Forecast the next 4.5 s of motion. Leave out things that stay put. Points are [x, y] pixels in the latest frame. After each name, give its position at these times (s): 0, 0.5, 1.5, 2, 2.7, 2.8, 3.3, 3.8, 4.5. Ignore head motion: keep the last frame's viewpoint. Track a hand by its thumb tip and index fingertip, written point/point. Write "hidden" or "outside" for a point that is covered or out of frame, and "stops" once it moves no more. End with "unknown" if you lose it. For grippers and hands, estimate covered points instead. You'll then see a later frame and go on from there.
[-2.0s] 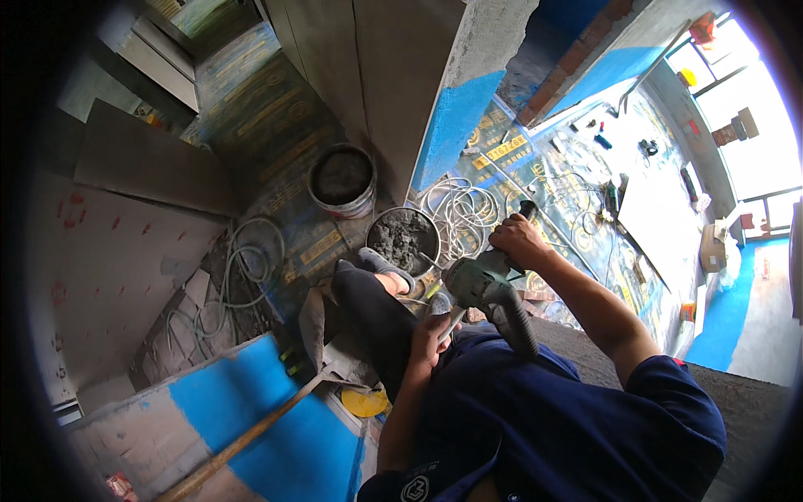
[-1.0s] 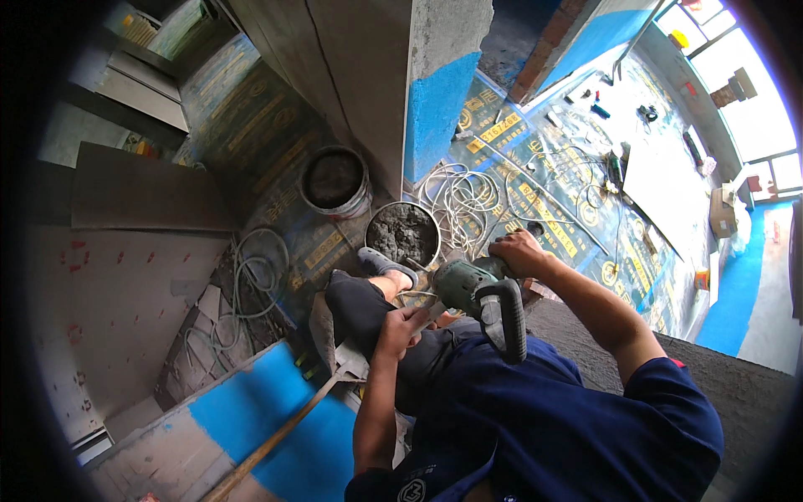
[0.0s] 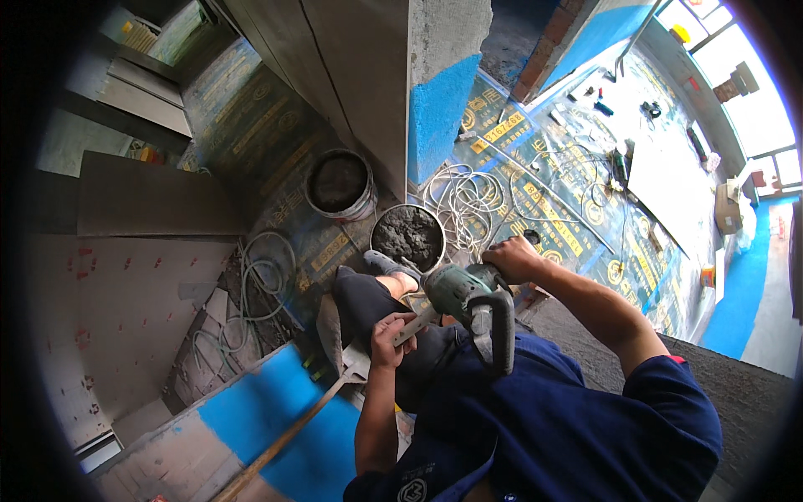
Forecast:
green electric mortar mixer: [457, 291] [454, 292] [459, 281] [464, 276] [468, 274] [469, 275] [475, 277] [474, 282] [470, 284]
left hand: [399, 319]/[414, 317] [396, 317]/[405, 314] [394, 303]/[404, 303] [399, 297]/[409, 296] [403, 295]/[412, 294] [405, 295]/[413, 295] [409, 290]/[420, 288] [431, 302]/[438, 310] [431, 307]/[434, 318]
right hand: [495, 274]/[494, 263] [492, 269]/[491, 261] [496, 259]/[493, 251] [500, 254]/[497, 247] [505, 254]/[503, 246] [507, 256]/[505, 247] [514, 260]/[512, 251] [513, 266]/[511, 256] [506, 262]/[505, 257]

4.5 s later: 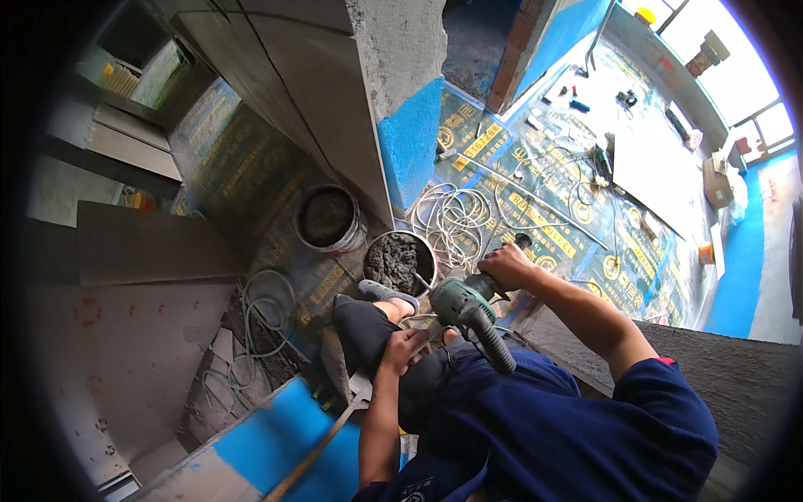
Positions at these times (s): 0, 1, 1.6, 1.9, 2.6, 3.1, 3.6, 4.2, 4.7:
green electric mortar mixer: [460, 304] [452, 308] [445, 304] [438, 299] [427, 280] [435, 272] [449, 274] [462, 284] [453, 289]
left hand: [424, 330]/[429, 340] [423, 339]/[430, 349] [417, 347]/[428, 343] [423, 346]/[430, 342] [423, 331]/[428, 329] [435, 325]/[427, 313] [426, 311]/[431, 321] [432, 321]/[432, 328] [425, 323]/[422, 326]
right hand: [493, 278]/[492, 273] [482, 277]/[480, 271] [472, 269]/[466, 262] [460, 260]/[455, 254] [434, 239]/[430, 236] [442, 231]/[436, 227] [473, 236]/[464, 232] [489, 252]/[483, 245] [485, 261]/[480, 250]

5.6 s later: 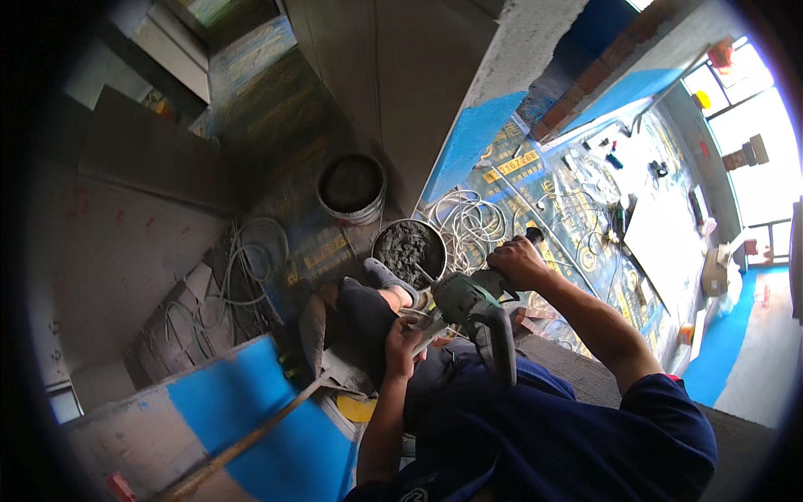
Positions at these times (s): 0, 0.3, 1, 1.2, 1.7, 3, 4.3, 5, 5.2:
green electric mortar mixer: [464, 301] [461, 296] [460, 297] [462, 299] [469, 303] [470, 296] [446, 286] [434, 278] [433, 279]
left hand: [419, 330]/[417, 322] [415, 324]/[416, 321] [418, 331]/[421, 337] [408, 331]/[415, 335] [412, 316]/[417, 316] [390, 308]/[407, 320] [383, 329]/[392, 345] [388, 332]/[398, 342] [390, 333]/[399, 342]
right hand: [501, 275]/[499, 267] [494, 268]/[494, 261] [495, 269]/[494, 261] [499, 273]/[499, 266] [507, 286]/[503, 277] [508, 276]/[504, 269] [472, 251]/[471, 245] [450, 236]/[449, 233] [449, 236]/[446, 233]

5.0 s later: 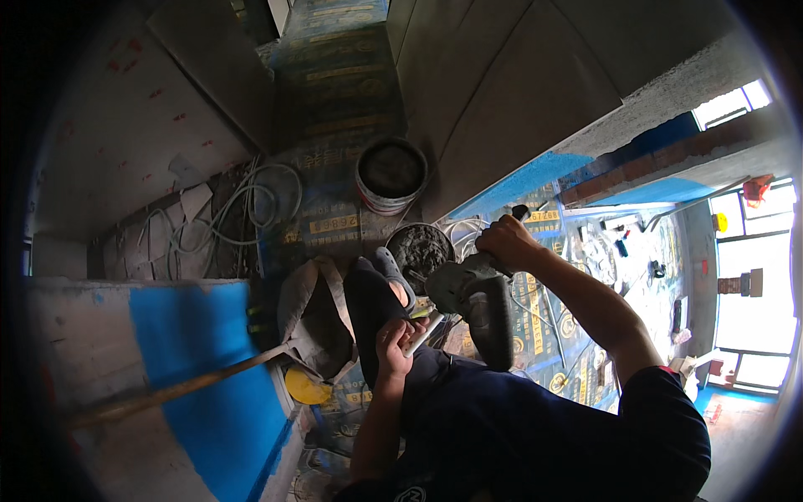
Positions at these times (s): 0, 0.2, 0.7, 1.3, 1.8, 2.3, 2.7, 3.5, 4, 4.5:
green electric mortar mixer: [462, 287] [460, 288] [461, 285] [469, 283] [484, 295] [497, 308] [497, 320] [466, 326] [439, 342] [424, 346]
left hand: [398, 323]/[404, 336] [399, 324]/[404, 336] [406, 324]/[410, 324] [419, 321]/[425, 318] [436, 312]/[440, 316] [453, 314]/[453, 322] [456, 320]/[456, 327] [440, 331]/[432, 350] [412, 336]/[402, 343] [403, 360]/[408, 338]
right hand: [488, 255]/[488, 251] [488, 255]/[486, 251] [487, 251]/[487, 248] [496, 251]/[496, 247] [520, 273]/[518, 268] [536, 298]/[532, 284] [533, 315]/[533, 302] [496, 307]/[495, 306] [474, 337]/[473, 332] [458, 342]/[455, 340]

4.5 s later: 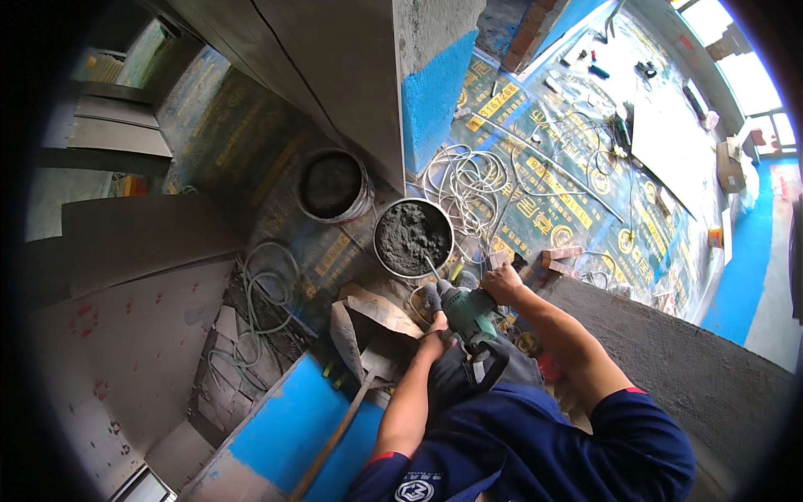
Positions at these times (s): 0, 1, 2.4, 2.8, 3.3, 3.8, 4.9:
green electric mortar mixer: [467, 314] [463, 321] [462, 337] [463, 340] [468, 342] [477, 343] [476, 330]
left hand: [457, 338]/[449, 314] [441, 340]/[431, 337] [437, 357]/[439, 338] [437, 361]/[432, 350] [446, 364]/[443, 352] [459, 373]/[452, 357] [449, 348]/[435, 349]
right hand: [493, 291]/[491, 290] [498, 306]/[495, 299] [496, 322]/[491, 317] [499, 328]/[495, 323] [505, 327]/[501, 322] [506, 323]/[504, 321] [514, 315]/[511, 308]

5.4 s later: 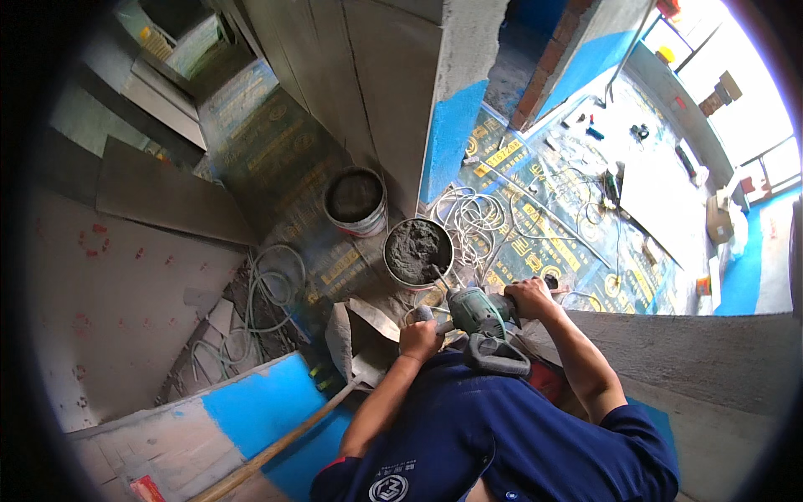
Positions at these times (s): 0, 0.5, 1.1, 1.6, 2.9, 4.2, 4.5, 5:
green electric mortar mixer: [477, 312] [479, 300] [485, 300] [485, 300] [486, 264] [461, 232] [466, 243] [481, 260]
left hand: [445, 329]/[433, 333] [451, 324]/[440, 323] [463, 313]/[446, 323] [462, 311]/[446, 320] [454, 285]/[449, 293] [452, 277]/[452, 282] [446, 284]/[458, 291] [454, 294]/[463, 304]
right hand: [514, 306]/[511, 298] [514, 287]/[511, 280] [517, 286]/[514, 280] [516, 288]/[511, 281] [513, 243]/[504, 238] [466, 191]/[461, 192] [470, 202]/[470, 202] [490, 225]/[484, 221]

